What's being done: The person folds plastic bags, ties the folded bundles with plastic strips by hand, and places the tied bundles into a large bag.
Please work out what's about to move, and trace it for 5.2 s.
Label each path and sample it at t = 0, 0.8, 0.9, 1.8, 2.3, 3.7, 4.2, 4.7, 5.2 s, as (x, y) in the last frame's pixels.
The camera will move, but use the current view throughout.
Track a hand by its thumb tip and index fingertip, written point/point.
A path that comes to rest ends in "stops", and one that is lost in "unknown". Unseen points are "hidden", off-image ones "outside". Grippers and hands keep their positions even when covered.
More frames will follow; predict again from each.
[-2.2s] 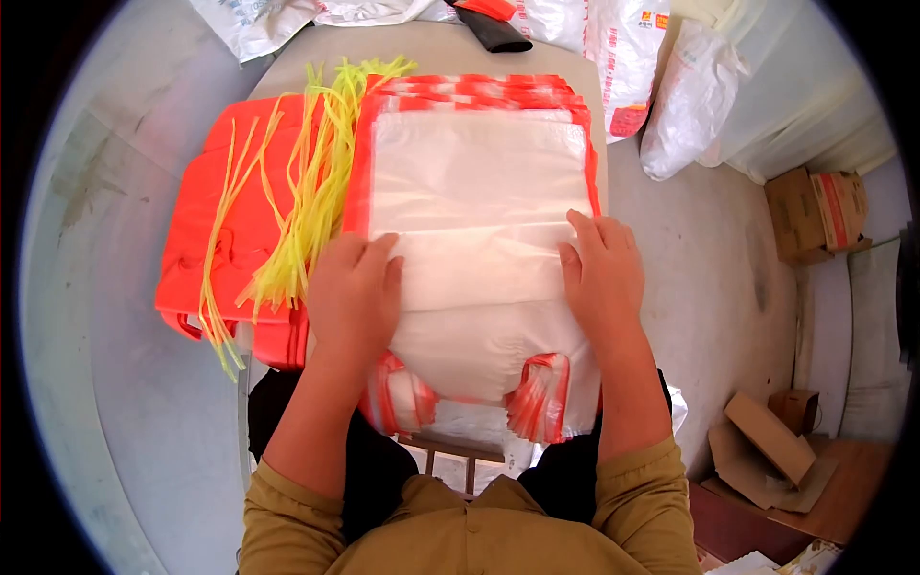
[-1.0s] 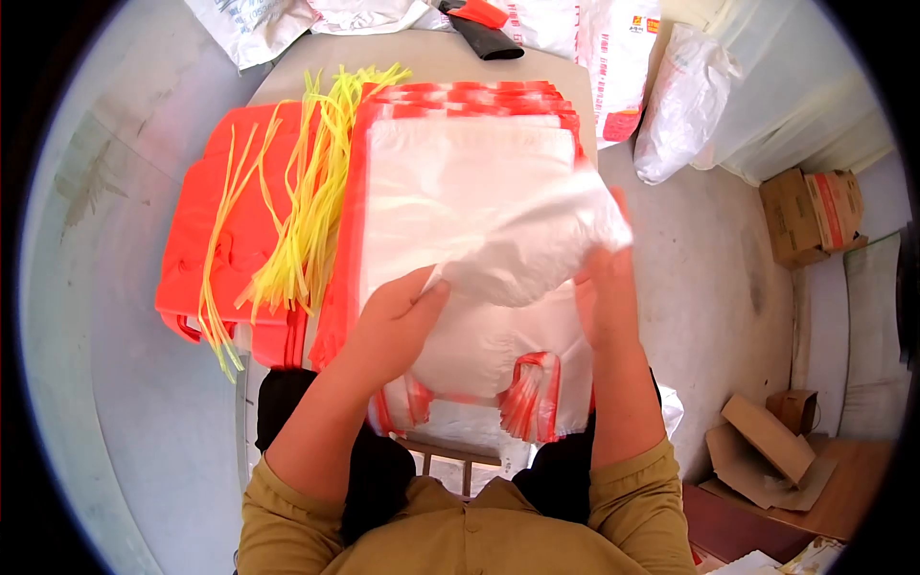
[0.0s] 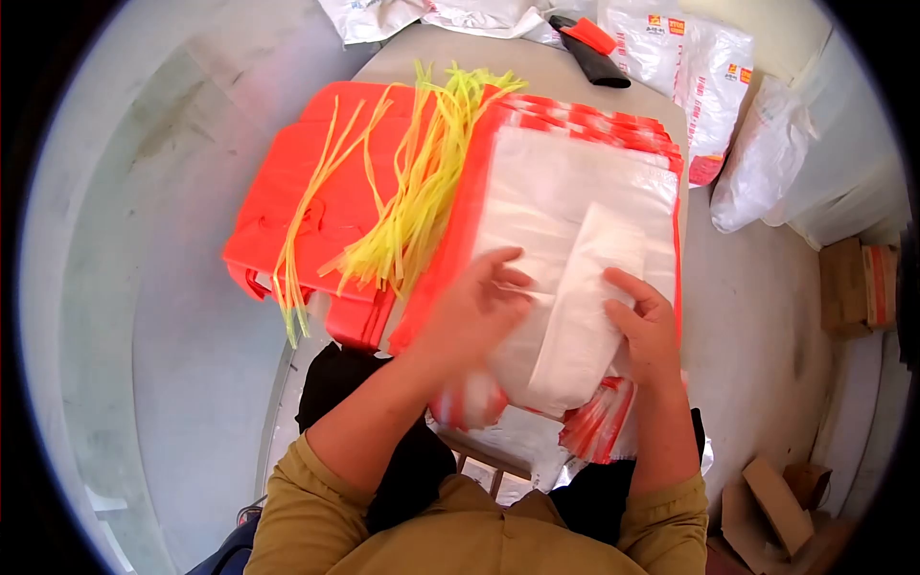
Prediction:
folded white plastic bag bundle: (589, 306) (601, 292) (605, 293) (651, 311) (566, 286) (588, 307) stops
yellow plastic strip: hidden hidden hidden (517, 250) (508, 234) (604, 312) (621, 317) (612, 319) (605, 328)
left hand: (519, 307)/(513, 257) (418, 270)/(401, 274) (416, 267)/(401, 270) (596, 389)/(615, 376) (524, 313)/(511, 252) (504, 277)/(509, 257) (520, 297)/(534, 285) (519, 290)/(536, 281) (531, 296)/(552, 286)
right hand: (606, 305)/(602, 273) (628, 291)/(626, 259) (629, 293)/(626, 261) (696, 278)/(678, 239) (583, 302)/(580, 257) (657, 339)/(663, 351) (677, 322)/(666, 341) (632, 312)/(617, 299) (615, 349)/(605, 338)

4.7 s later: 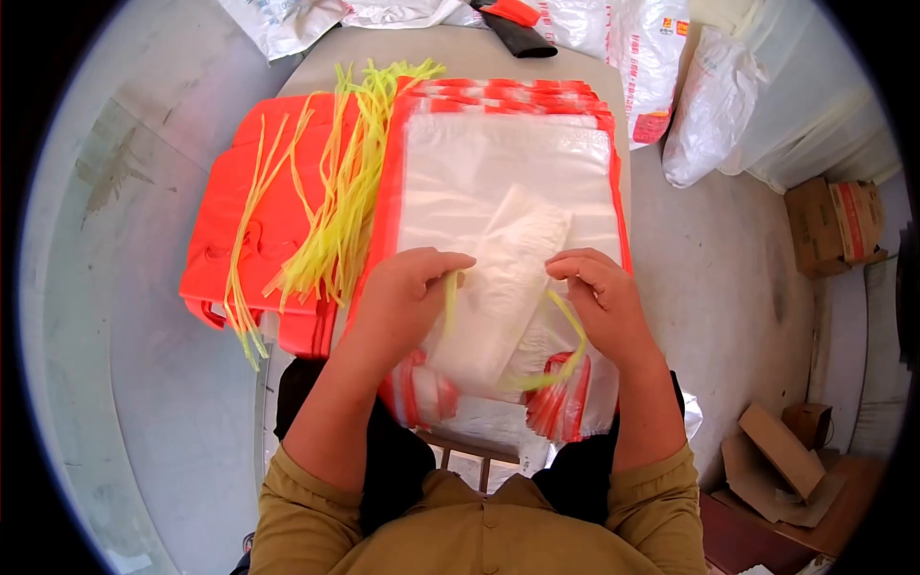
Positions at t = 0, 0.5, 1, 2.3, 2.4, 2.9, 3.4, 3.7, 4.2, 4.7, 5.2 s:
folded white plastic bag bundle: (503, 287) (503, 287) (503, 287) (519, 294) (522, 294) (523, 295) (520, 293) (513, 292) (527, 295) (528, 301) (532, 303)
yellow plastic strip: (549, 293) (544, 303) (554, 302) (505, 274) (513, 277) (519, 292) (515, 280) (508, 280) (520, 288) (515, 292) (521, 280)
left hand: (446, 278)/(462, 266) (458, 282)/(478, 269) (472, 299)/(488, 284) (509, 287)/(508, 273) (510, 289)/(507, 276) (513, 292)/(509, 284) (490, 283)/(502, 271) (469, 276)/(483, 265) (502, 297)/(497, 292) (507, 287)/(511, 275) (512, 302)/(517, 231)
right hand: (571, 282)/(551, 271) (560, 323)/(548, 314) (570, 295)/(565, 290) (535, 292)/(513, 273) (543, 285)/(525, 264) (533, 294)/(522, 278) (542, 286)/(539, 277) (549, 298)/(546, 291) (542, 289)/(544, 282) (524, 286)/(523, 276) (525, 295)/(520, 281)

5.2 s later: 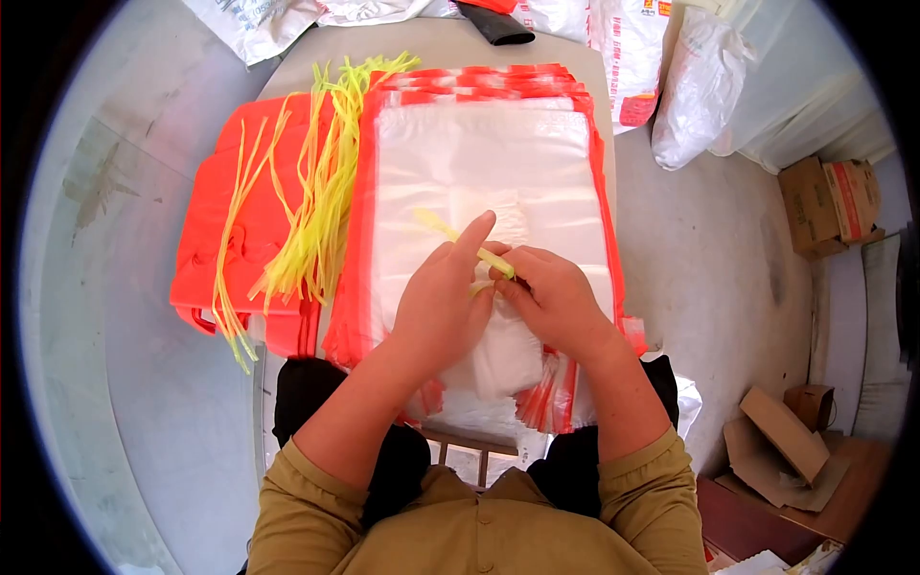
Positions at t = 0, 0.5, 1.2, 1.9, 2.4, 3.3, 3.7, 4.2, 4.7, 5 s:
folded white plastic bag bundle: (500, 292) (498, 290) (502, 286) (502, 288) (505, 287) (487, 281) (504, 287) (509, 296) (531, 277) (525, 276)
yellow plastic strip: (497, 269) (498, 269) (500, 272) (501, 277) (502, 278) (489, 274) (498, 279) (499, 284) (529, 259) (495, 254)
left hand: (489, 293)/(490, 218) (487, 280)/(474, 235) (489, 288)/(485, 276) (485, 285)/(481, 282) (457, 267)/(459, 259) (474, 287)/(477, 250) (500, 307)/(483, 257) (504, 323)/(479, 259) (503, 328)/(491, 275) (495, 326)/(488, 275)
right hand: (502, 284)/(497, 270) (505, 283)/(505, 267) (508, 276)/(497, 258) (510, 285)/(503, 254) (537, 285)/(529, 249) (540, 264)/(550, 216) (517, 291)/(529, 222) (522, 274)/(531, 213) (546, 276)/(548, 216) (507, 301)/(506, 242)

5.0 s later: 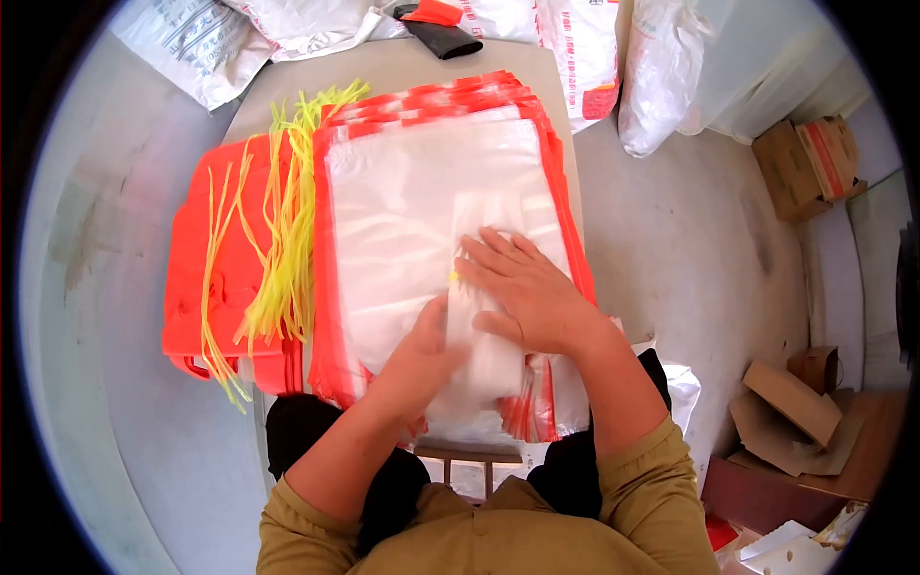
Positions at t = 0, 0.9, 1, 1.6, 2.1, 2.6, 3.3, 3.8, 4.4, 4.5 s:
folded white plastic bag bundle: (489, 292) (506, 285) (542, 260) (694, 415) (630, 430) (630, 430) hidden hidden hidden hidden
yellow plastic strip: (456, 275) (506, 266) (542, 246) (694, 414) (631, 426) (626, 424) hidden hidden hidden hidden
flat translucent white plastic bag: (436, 230) (436, 230) (436, 230) (436, 230) (436, 230) (436, 230) (436, 230) (436, 230) (439, 259) (438, 261)
left hand: (465, 346)/(455, 295) (477, 364)/(469, 311) (439, 335)/(436, 296) (427, 289)/(426, 242) (420, 285)/(425, 238) unknown
right hand: (471, 320)/(465, 261) (530, 282)/(518, 244) (564, 266)/(556, 229) (700, 427)/(704, 410) (635, 441)/(641, 424) (626, 445)/(631, 428) (621, 420)/(626, 409) (589, 316)/(576, 290) (455, 355)/(427, 322) (446, 380)/(409, 345)

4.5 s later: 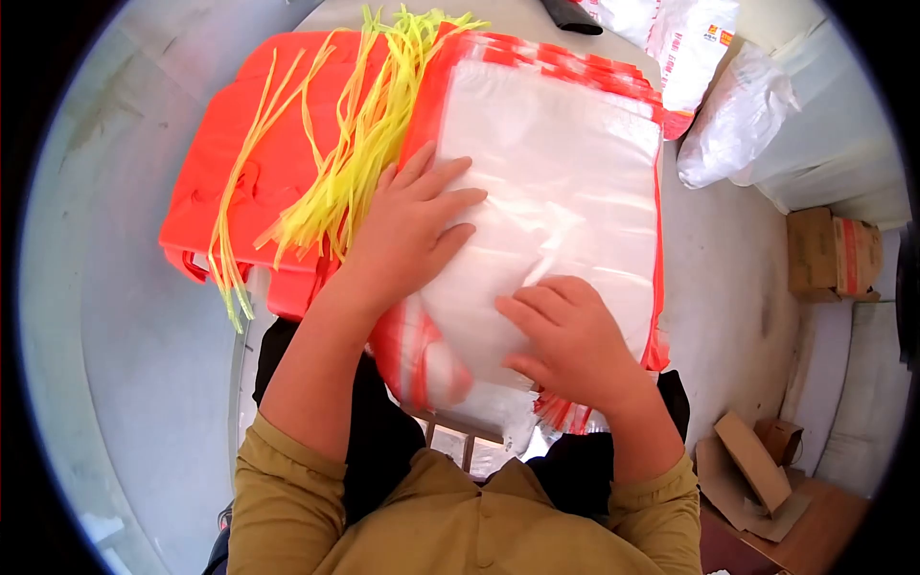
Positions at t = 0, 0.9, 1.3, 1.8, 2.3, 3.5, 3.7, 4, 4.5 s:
left hand: (462, 227)/(475, 198) (414, 347)/(441, 330) (468, 373)/(472, 325) (476, 338)/(485, 304) (470, 272)/(476, 247) (452, 354)/(473, 335) (441, 332)/(465, 326) (428, 310)/(459, 290) (458, 278)/(454, 225)
right hand: (522, 351)/(503, 304) (481, 385)/(465, 372) (537, 356)/(510, 326) (558, 329)/(537, 299) (593, 292)/(586, 270) (580, 344)/(563, 324) (574, 344)/(563, 332) (590, 319)/(573, 303) (617, 297)/(590, 294)

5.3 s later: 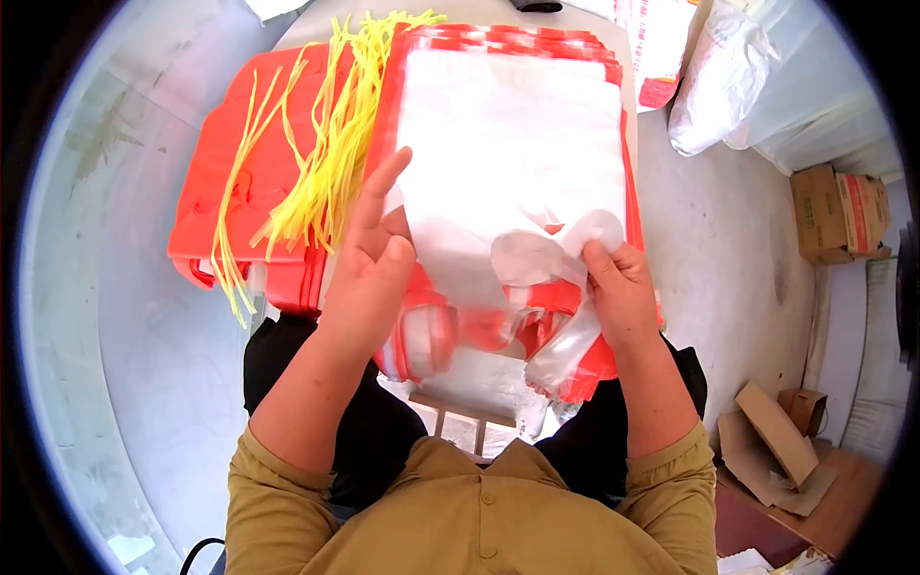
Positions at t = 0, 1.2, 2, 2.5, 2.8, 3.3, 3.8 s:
flat translucent white plastic bag: (510, 175) (502, 197) (511, 202) (515, 201) (510, 198) (508, 197) (512, 191)
left hand: (410, 229)/(403, 152) (400, 345)/(417, 251) (456, 265)/(474, 237) (462, 325)/(492, 301) (450, 314)/(474, 279) (467, 312)/(491, 289) (490, 327)/(499, 296)
right hand: (584, 243)/(561, 242) (531, 326)/(518, 314) (530, 341)/(519, 339) (528, 332)/(523, 327) (533, 336)/(526, 326) (524, 333)/(523, 327) (530, 290)/(521, 270)

